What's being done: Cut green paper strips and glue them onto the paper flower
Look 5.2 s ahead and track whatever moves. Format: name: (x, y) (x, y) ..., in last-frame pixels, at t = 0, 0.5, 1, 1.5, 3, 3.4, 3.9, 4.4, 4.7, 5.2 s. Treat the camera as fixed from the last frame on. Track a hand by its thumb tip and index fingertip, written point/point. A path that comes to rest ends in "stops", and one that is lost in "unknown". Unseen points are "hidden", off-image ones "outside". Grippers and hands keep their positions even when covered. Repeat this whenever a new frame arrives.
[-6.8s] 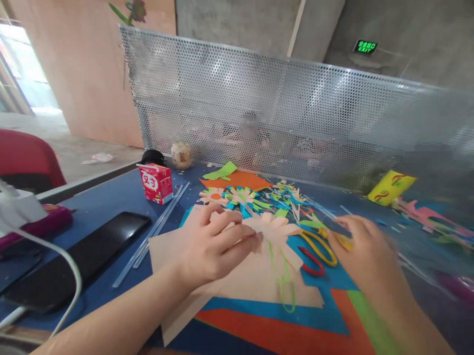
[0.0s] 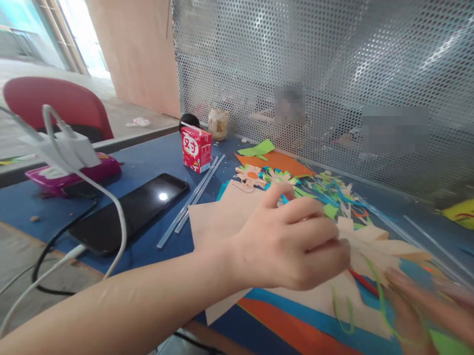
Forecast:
peach paper flower with blue center and green loop: (367, 250) (367, 238) (356, 228) (357, 221) (303, 185) (310, 197) (357, 227) (378, 242) (372, 240) (366, 235)
left hand: (339, 241)/(330, 252) (340, 237)/(334, 238) (332, 229)/(326, 230) (323, 222)/(321, 223) (295, 179)/(293, 177) (308, 188)/(295, 190) (335, 254)/(357, 245) (365, 284)/(390, 277) (351, 270)/(380, 275) (353, 258)/(356, 260)

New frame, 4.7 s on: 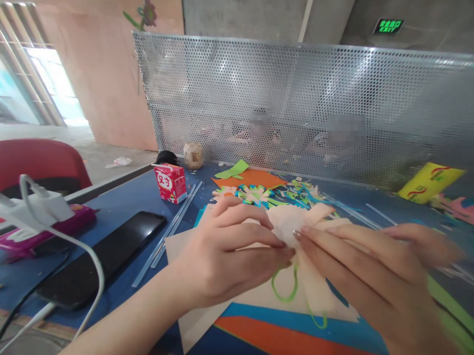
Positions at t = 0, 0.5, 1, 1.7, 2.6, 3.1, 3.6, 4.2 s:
peach paper flower with blue center and green loop: (295, 235) (290, 232) (292, 230) (295, 233) (304, 234) (293, 229) (288, 231) (275, 242)
left hand: (279, 263)/(296, 260) (279, 252)/(284, 253) (286, 254)/(289, 255) (282, 261)/(295, 258) (276, 266)/(312, 246) (286, 286)/(319, 276) (276, 262)/(311, 259) (271, 221)/(251, 182)
right hand: (320, 267)/(296, 245) (313, 252)/(295, 248) (311, 269)/(291, 253) (315, 281)/(296, 258) (330, 267)/(305, 253) (320, 247)/(300, 247) (302, 241)/(289, 249) (283, 230)/(282, 217)

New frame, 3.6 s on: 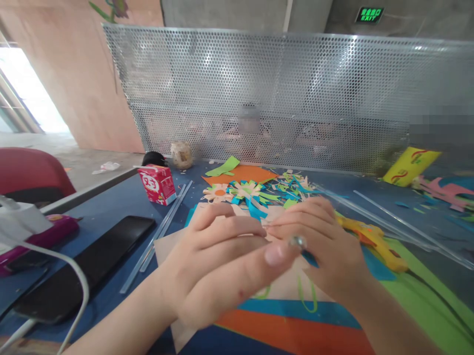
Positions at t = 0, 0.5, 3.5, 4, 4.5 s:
peach paper flower with blue center and green loop: (270, 223) (262, 235) (319, 285) (291, 291) (309, 270)
left hand: (260, 255)/(290, 248) (257, 215)/(237, 178) unknown
right hand: (285, 231)/(273, 240) (270, 222)/(269, 210) (310, 259)/(314, 271) unknown

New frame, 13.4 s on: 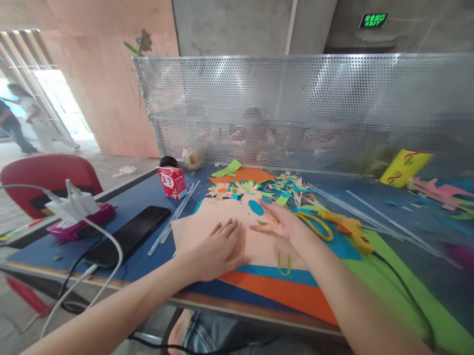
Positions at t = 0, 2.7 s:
left hand: (249, 259)/(245, 230) (272, 229)/(278, 231)

